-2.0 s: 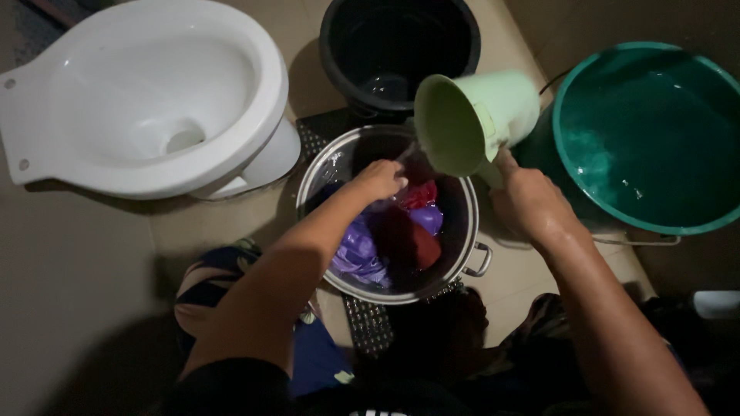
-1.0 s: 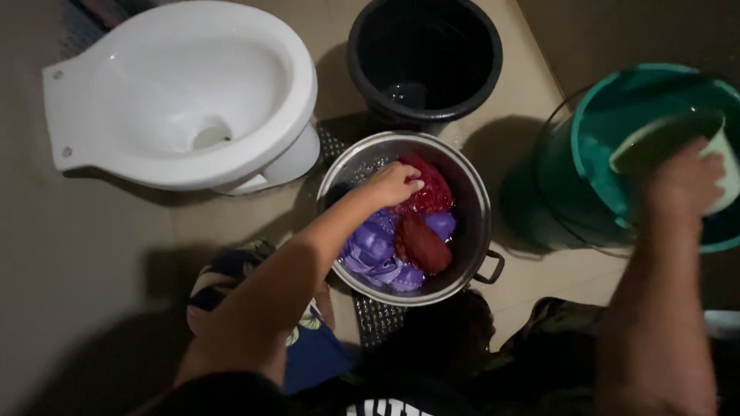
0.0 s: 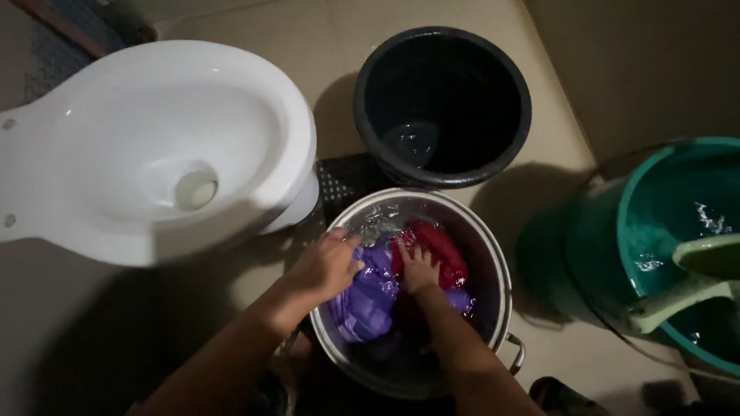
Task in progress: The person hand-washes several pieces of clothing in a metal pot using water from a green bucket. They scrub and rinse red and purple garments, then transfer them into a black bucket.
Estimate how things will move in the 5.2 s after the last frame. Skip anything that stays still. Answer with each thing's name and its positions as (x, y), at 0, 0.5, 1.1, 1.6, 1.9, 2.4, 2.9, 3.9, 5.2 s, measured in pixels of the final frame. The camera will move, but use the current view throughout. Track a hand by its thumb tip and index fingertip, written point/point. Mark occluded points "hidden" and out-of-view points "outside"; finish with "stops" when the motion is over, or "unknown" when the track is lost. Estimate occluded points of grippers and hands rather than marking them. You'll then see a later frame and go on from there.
crimson red garment: (432, 251) (432, 236) (472, 261) (383, 245) (388, 270) (443, 253) (420, 257) stops
left hand: (361, 264)/(356, 238) (373, 258)/(372, 233) (422, 242)/(409, 237) (405, 287)/(402, 272) (377, 273)/(372, 244) (390, 264)/(381, 215) (387, 267)/(380, 229) (395, 278)/(392, 246) (392, 279)/(392, 249)
right hand: (402, 284)/(402, 240) (432, 221)/(432, 205) (511, 195)/(518, 161) (382, 257)/(382, 244) (394, 241)/(386, 229) (456, 215)/(478, 194) (416, 294)/(419, 260) (422, 296)/(426, 269) (423, 295)/(423, 263)

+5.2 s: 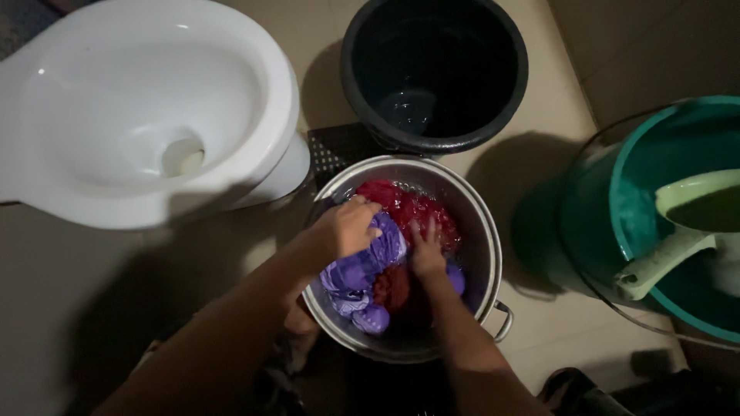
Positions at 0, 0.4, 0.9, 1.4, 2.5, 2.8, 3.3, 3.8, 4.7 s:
crimson red garment: (413, 213) (430, 214) (591, 57) (427, 190) (444, 163) (457, 155) (422, 168) (427, 199) (452, 243)
left hand: (379, 232)/(380, 204) (391, 226)/(391, 192) (439, 204)/(434, 143) (405, 185)/(407, 128) (382, 155)/(405, 154) (385, 142)/(425, 158) (379, 118)/(379, 115) (414, 166)/(424, 152) (457, 192)/(461, 207)
right hand: (415, 254)/(414, 223) (453, 204)/(453, 198) outside (440, 203)/(448, 163) (487, 150)/(490, 131) (497, 144)/(492, 123) (440, 224)/(463, 166) (487, 165)/(445, 163) (458, 257)/(461, 235)

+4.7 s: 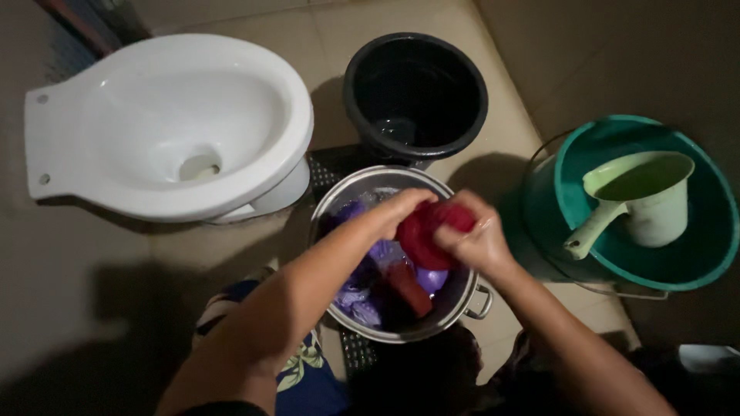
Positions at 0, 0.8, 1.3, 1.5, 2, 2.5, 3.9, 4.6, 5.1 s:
crimson red garment: (432, 232) (449, 210) (464, 221) (465, 261) (460, 278) (435, 304) (481, 195) (450, 256) (418, 305)
left hand: (433, 196)/(438, 209) (424, 181)/(425, 176) (413, 175)/(430, 191) (428, 201)/(430, 218) (440, 268)/(430, 283) (442, 282)/(428, 285) (409, 158)/(415, 156) (445, 249)/(432, 266) (425, 287)/(413, 298)
right hand: (438, 233)/(439, 216) (468, 194)/(427, 197) (435, 230)/(444, 200) (413, 290)/(415, 250) (378, 338)/(363, 316) (358, 332)/(348, 319) (468, 183)/(468, 157) (375, 321)/(365, 315) (356, 347)/(356, 349)

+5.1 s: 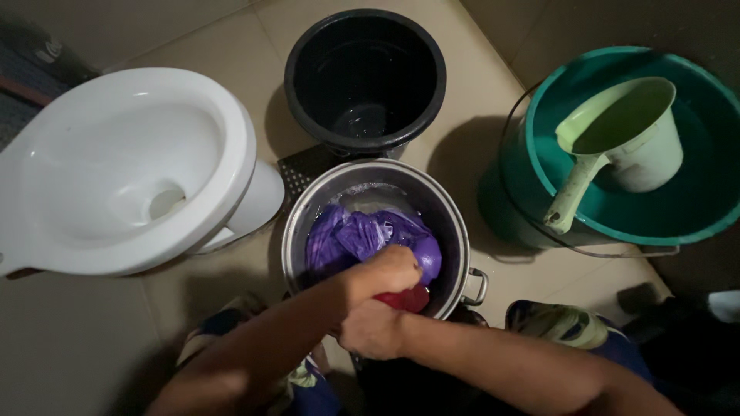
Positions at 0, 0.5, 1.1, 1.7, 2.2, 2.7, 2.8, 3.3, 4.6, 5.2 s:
crimson red garment: (395, 300) (386, 196) (408, 182) (339, 115) stops
dark rust-red garment: (417, 298) (417, 298) (417, 298) (417, 298) (417, 298) (384, 285) (379, 278) (370, 239) (340, 215) (381, 206)
left hand: (419, 271)/(410, 284) (358, 143)/(378, 173) (396, 174)/(389, 172) (354, 159)/(334, 146) (360, 176)/(346, 163) (376, 184)/(367, 172) (378, 185)/(369, 174) (376, 190)/(368, 183) (373, 213)/(375, 178) (375, 214)/(367, 151)
right hand: (360, 346)/(362, 347) (405, 185)/(399, 168) (424, 173)/(403, 179) (352, 151)/(362, 114) (369, 163)/(362, 147) (382, 288)/(381, 269) (398, 302)/(404, 262) (426, 224)/(401, 203) (405, 187)/(400, 173) (422, 193)/(420, 183)

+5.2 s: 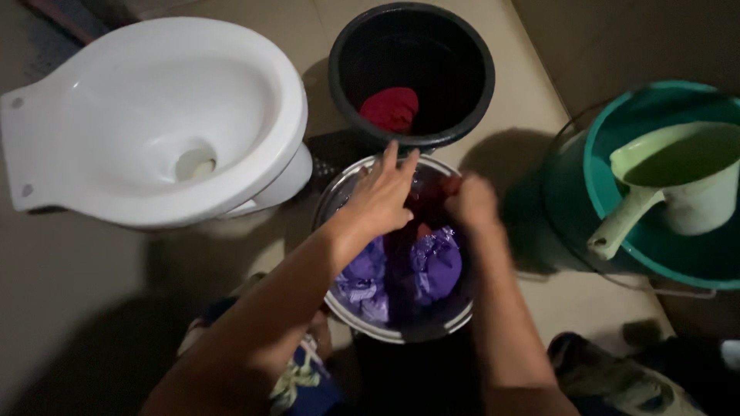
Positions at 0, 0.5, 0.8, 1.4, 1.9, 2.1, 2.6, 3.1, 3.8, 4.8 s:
dark rust-red garment: (428, 210) (420, 213) (416, 197) (580, 91) (589, 138) (452, 201) (413, 210) (446, 198) (420, 196) (440, 198)
left hand: (409, 215)/(416, 148) (389, 211)/(383, 169) (389, 216)/(386, 179) (432, 192)/(419, 151) (398, 144)/(388, 122) (407, 180)/(396, 147) (386, 203)/(379, 167) (403, 206)/(394, 168) (407, 209)/(399, 171) (402, 211)/(399, 187)
right hand: (452, 200)/(451, 189) (413, 252)/(419, 224) (428, 221)/(424, 197) (665, 36)/(607, 52) (668, 128)/(671, 99) (469, 194)/(468, 193) (410, 241)/(411, 214) (463, 163)/(458, 160) (416, 183)/(417, 176) (457, 173)/(452, 174)

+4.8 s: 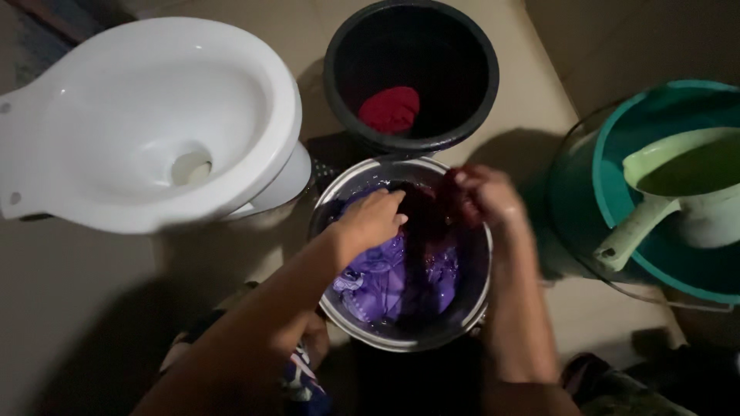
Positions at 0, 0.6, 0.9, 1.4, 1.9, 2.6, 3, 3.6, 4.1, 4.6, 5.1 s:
dark rust-red garment: (441, 209) (520, 183) (423, 217) (421, 227) (408, 215) (424, 229) (417, 228) (405, 235) (437, 186) (505, 153) (464, 173)
left hand: (404, 217)/(400, 191) (403, 215)/(401, 170) (398, 229)/(398, 204) (419, 238)/(409, 205) (375, 205)/(396, 207) (415, 200)/(423, 206) (391, 206)/(362, 186) (390, 243)/(411, 212) (436, 230)/(407, 175) (423, 188)/(425, 182) (451, 175)/(476, 142)
right hand: (463, 177)/(457, 178) (581, 155)/(577, 169) (429, 229)/(431, 204) (425, 256)/(425, 229) (423, 185)/(414, 184) (432, 186)/(439, 189) (481, 196)/(487, 200) (411, 253)/(419, 225) (488, 165)/(468, 161) (615, 141)/(577, 129) (440, 200)/(479, 116)

